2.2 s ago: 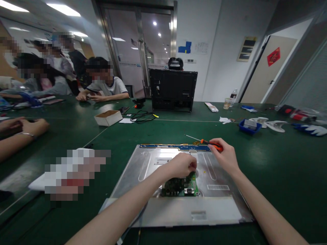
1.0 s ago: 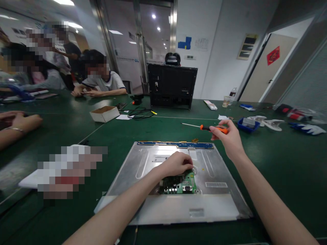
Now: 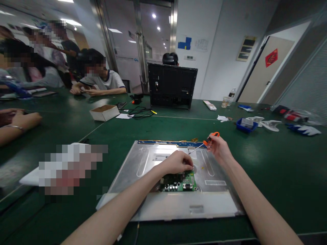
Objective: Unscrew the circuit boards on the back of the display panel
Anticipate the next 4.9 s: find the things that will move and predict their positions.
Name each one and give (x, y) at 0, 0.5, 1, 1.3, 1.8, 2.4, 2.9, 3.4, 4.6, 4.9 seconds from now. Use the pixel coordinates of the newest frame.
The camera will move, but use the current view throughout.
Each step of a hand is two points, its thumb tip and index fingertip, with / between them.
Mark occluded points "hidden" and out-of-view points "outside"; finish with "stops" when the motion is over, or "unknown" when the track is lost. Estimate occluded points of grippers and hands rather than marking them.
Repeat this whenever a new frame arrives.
orange and black screwdriver: (205, 143) (209, 143) (201, 149) stops
right hand: (210, 131)/(211, 137) (207, 137)/(214, 126) (198, 144)/(202, 133) (196, 145)/(199, 134) (195, 147)/(198, 136) (194, 148)/(197, 135) (196, 147)/(199, 134) stops

